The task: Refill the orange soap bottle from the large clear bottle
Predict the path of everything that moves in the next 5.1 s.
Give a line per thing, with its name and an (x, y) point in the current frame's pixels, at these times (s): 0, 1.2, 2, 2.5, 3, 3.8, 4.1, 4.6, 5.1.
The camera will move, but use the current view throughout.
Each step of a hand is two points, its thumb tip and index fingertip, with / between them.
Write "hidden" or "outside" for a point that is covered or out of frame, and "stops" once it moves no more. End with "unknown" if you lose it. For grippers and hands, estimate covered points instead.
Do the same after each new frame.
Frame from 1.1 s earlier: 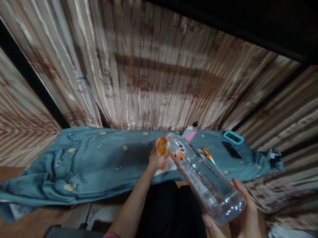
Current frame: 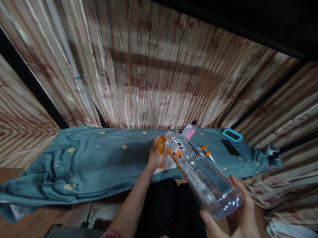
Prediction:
right hand: (203, 201)/(233, 178) (202, 205)/(233, 179) (203, 204)/(233, 179) (202, 204)/(232, 179) (201, 205)/(232, 179) (202, 204)/(231, 178) (200, 207)/(230, 178) (203, 205)/(233, 179) (204, 202)/(231, 178)

